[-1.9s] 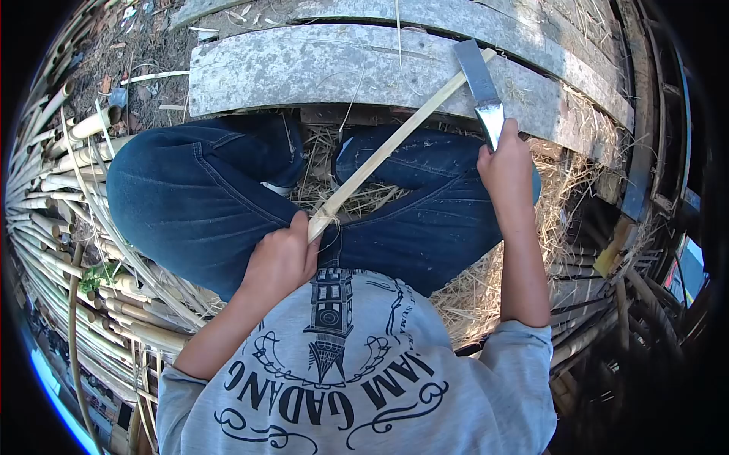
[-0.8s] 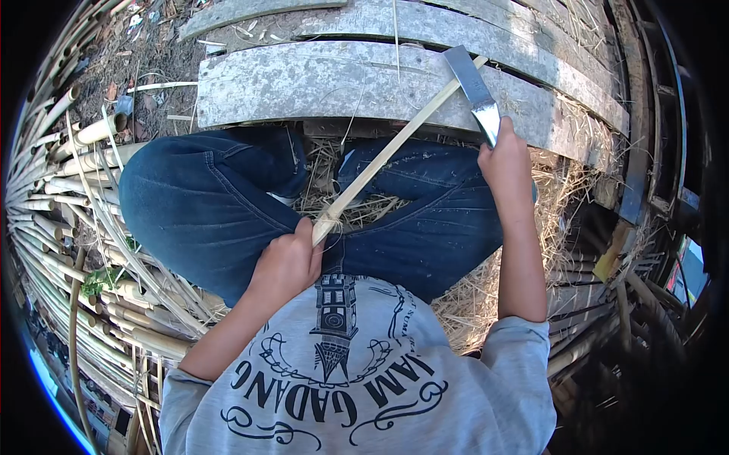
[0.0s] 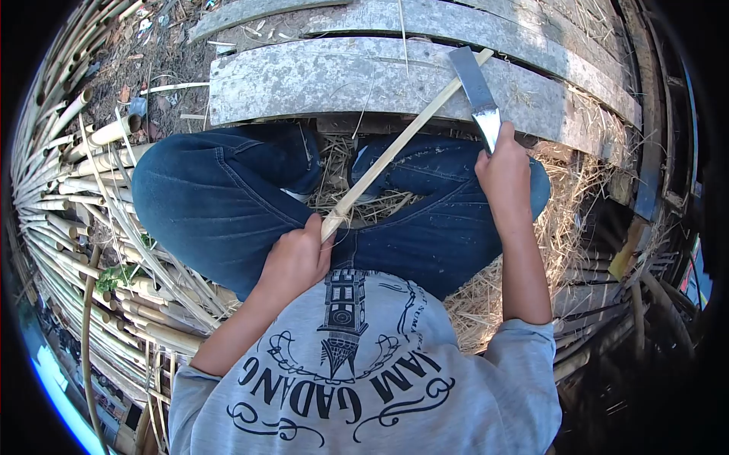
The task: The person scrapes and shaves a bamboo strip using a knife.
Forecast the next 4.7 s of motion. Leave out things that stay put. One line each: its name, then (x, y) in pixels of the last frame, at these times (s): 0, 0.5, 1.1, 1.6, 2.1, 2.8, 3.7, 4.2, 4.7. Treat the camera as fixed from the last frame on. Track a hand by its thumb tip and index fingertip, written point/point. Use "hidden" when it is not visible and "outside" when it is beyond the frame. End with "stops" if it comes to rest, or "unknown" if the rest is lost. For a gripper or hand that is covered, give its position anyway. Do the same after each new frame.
long pale bamboo strip: (404, 136) (405, 138) (405, 134) (409, 133) (408, 131) (407, 133) (424, 139) (528, 142) (598, 209)
broad-bladed steel knife: (483, 105) (480, 122) (478, 102) (486, 106) (485, 105) (446, 136) (415, 191) (494, 221) (568, 250)
left hand: (328, 234)/(315, 233) (328, 236)/(314, 234) (327, 234)/(315, 232) (329, 234)/(316, 232) (327, 232)/(318, 231) (326, 234)/(319, 229) (339, 240)/(330, 238) (389, 247)/(371, 228) (460, 242)/(462, 221)
right hand: (486, 152)/(502, 136) (479, 170)/(495, 158) (490, 149)/(504, 130) (500, 149)/(512, 134) (497, 149)/(512, 133) (475, 179)/(480, 166) (432, 239)/(442, 225) (479, 274)/(500, 264) (543, 294)/(562, 290)

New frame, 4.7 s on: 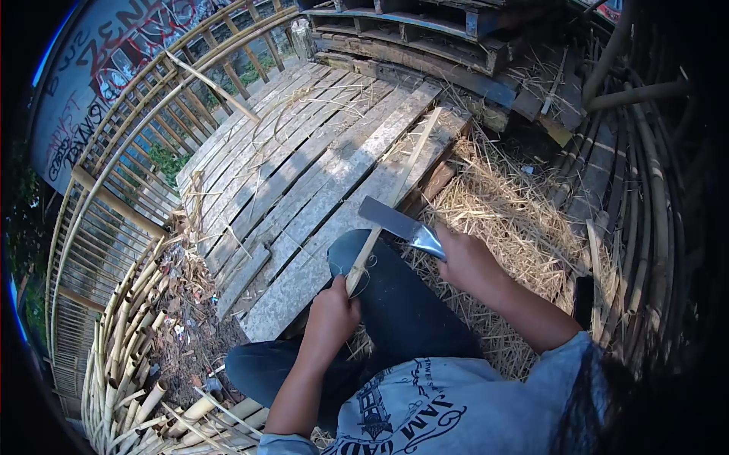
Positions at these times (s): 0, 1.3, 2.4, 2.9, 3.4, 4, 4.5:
long pale bamboo strip: (393, 199) (394, 193) (397, 200) (401, 202) (412, 204) (408, 210) (411, 212)
broad-bladed steel knife: (410, 230) (403, 230) (436, 176) (398, 228) (397, 246) (438, 174) (444, 185)
left hand: (351, 294)/(345, 288) (363, 290)/(357, 276) (368, 296)/(357, 286) (379, 303)/(372, 292) (381, 305)/(370, 294) (382, 310)/(376, 297) (388, 307)/(381, 295)
right hand: (446, 256)/(449, 238) (426, 265)/(427, 241) (449, 202)/(453, 192) (421, 238)/(425, 224) (418, 242)/(424, 237) (445, 193)/(454, 195) (446, 205)/(451, 202)

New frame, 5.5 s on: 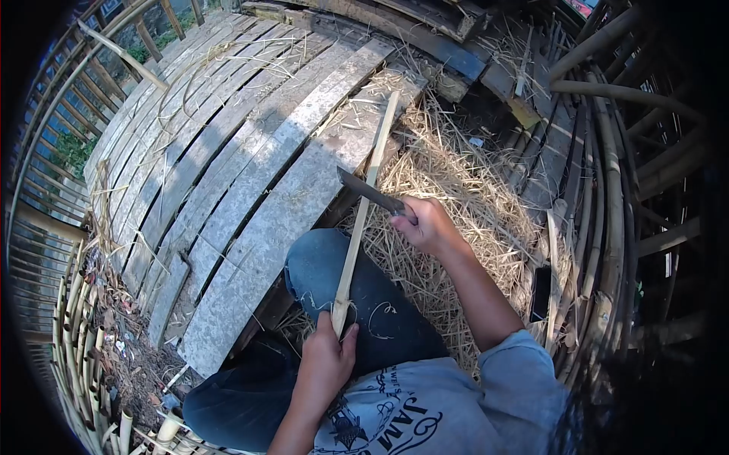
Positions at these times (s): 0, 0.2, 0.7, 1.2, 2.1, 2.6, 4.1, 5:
broad-bladed steel knife: (385, 201) (358, 266) (375, 243) (414, 233) (395, 184) (383, 214) (369, 262) (362, 270)
left hand: (353, 329)/(337, 327) (353, 329)/(338, 321) (360, 328)/(341, 321) (357, 328)/(342, 316) (360, 326)/(341, 321) (361, 328)/(342, 320) (339, 333)/(325, 324) (331, 336)/(318, 322)
right hand: (383, 221)/(407, 222) (365, 282)/(390, 263) (381, 264)/(402, 228) (412, 255)/(436, 248) (395, 207)/(414, 200) (392, 234)/(416, 216) (375, 284)/(386, 236) (367, 289)/(385, 254)

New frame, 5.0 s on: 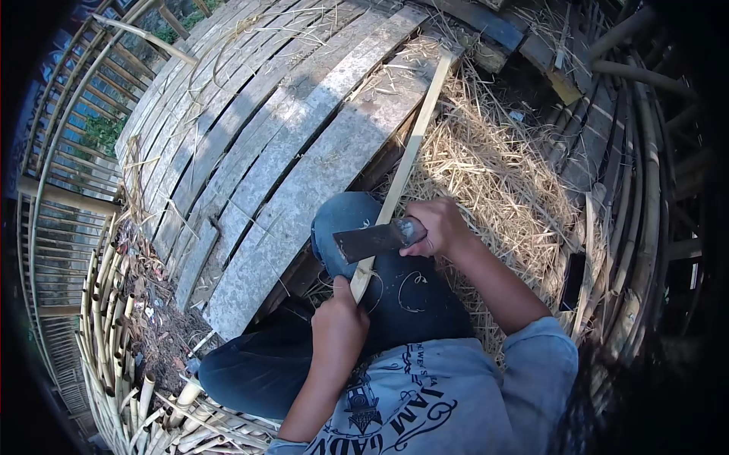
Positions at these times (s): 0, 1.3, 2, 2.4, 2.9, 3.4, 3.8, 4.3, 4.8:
long pale bamboo strip: (401, 177) (409, 182) (408, 179) (405, 185) (417, 186) (389, 198) (381, 204) (390, 204) (383, 199)
broad-bladed steel knife: (391, 237) (523, 107) (504, 118) (419, 200) (410, 255) (392, 231) (443, 128) (419, 170) (416, 164)
left hand: (354, 304)/(342, 288) (354, 313)/(346, 306) (359, 310)/(354, 300) (363, 315)/(350, 306) (364, 315)/(351, 297) (365, 332)/(356, 327) (362, 335)/(357, 327) (365, 332)/(357, 313) (373, 337)/(357, 340)
right hand: (395, 257)/(416, 222) (520, 121)/(523, 137) (485, 128)/(496, 137) (415, 209)/(443, 189) (418, 262)/(446, 229) (392, 251)/(421, 225) (452, 144)/(471, 144) (434, 182)/(447, 183) (436, 173)/(444, 167)

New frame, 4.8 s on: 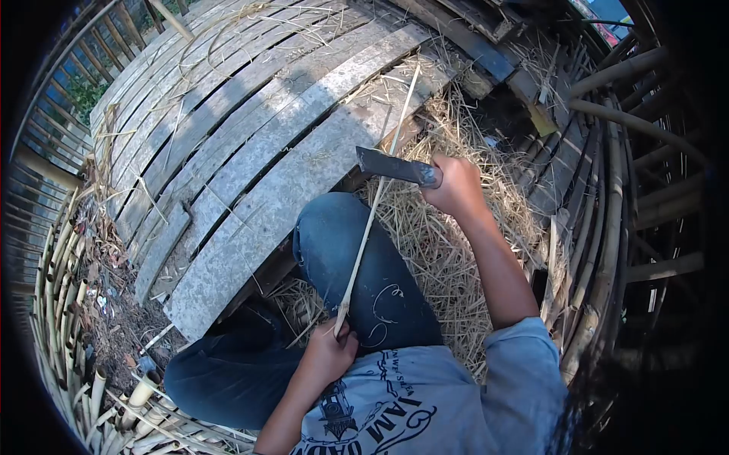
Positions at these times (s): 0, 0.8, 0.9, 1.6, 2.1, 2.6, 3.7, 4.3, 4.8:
long pale bamboo strip: (376, 200) (379, 193) (371, 199) (376, 204) (375, 207) (376, 208) (393, 227) (388, 179) (397, 204)
broad-bladed steel knife: (411, 171) (397, 205) (418, 142) (390, 192) (426, 138) (425, 120) (477, 110) (385, 234) (490, 127)
left hand: (358, 337)/(341, 340) (356, 332)/(341, 334) (358, 336)/(343, 338) (362, 343)/(346, 341) (364, 348)/(342, 349) (367, 355)/(346, 356) (356, 350)/(344, 350) (337, 304)/(328, 289) (341, 329)/(333, 318)
right hand: (429, 181)/(437, 177) (426, 200)/(432, 195) (432, 157)/(438, 151) (426, 186)/(429, 174) (442, 149)/(449, 148) (438, 136)/(444, 129) (470, 123)/(481, 118) (396, 238)/(402, 228) (488, 147)/(496, 150)

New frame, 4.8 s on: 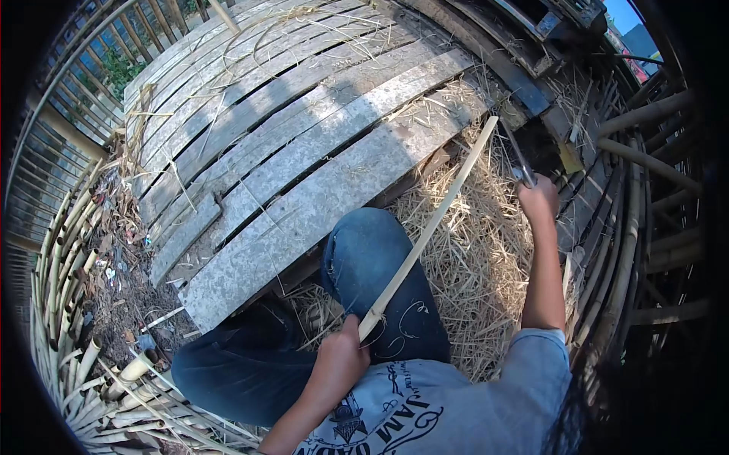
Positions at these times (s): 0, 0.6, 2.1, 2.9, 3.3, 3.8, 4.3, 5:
long pale bamboo strip: (431, 227) (427, 215) (400, 213) (407, 219) (413, 214) (397, 207) (399, 209) (418, 193)
broad-bladed steel knife: (523, 163) (490, 171) (425, 242) (399, 263) (393, 264) (396, 248) (400, 234) (429, 196)
left hand: (360, 339)/(355, 327) (365, 326)/(360, 317) (362, 314)/(358, 340) (365, 334)/(340, 328) (350, 326)/(333, 325) (359, 330)/(338, 328) (346, 331)/(330, 328) (363, 315)/(351, 306)
right hand: (519, 182)/(526, 186) (480, 187)/(486, 196) (418, 256)/(423, 256) (424, 269)/(430, 267) (423, 271)/(427, 267) (427, 257)/(433, 250) (428, 245)/(434, 239) (451, 204)/(456, 194)

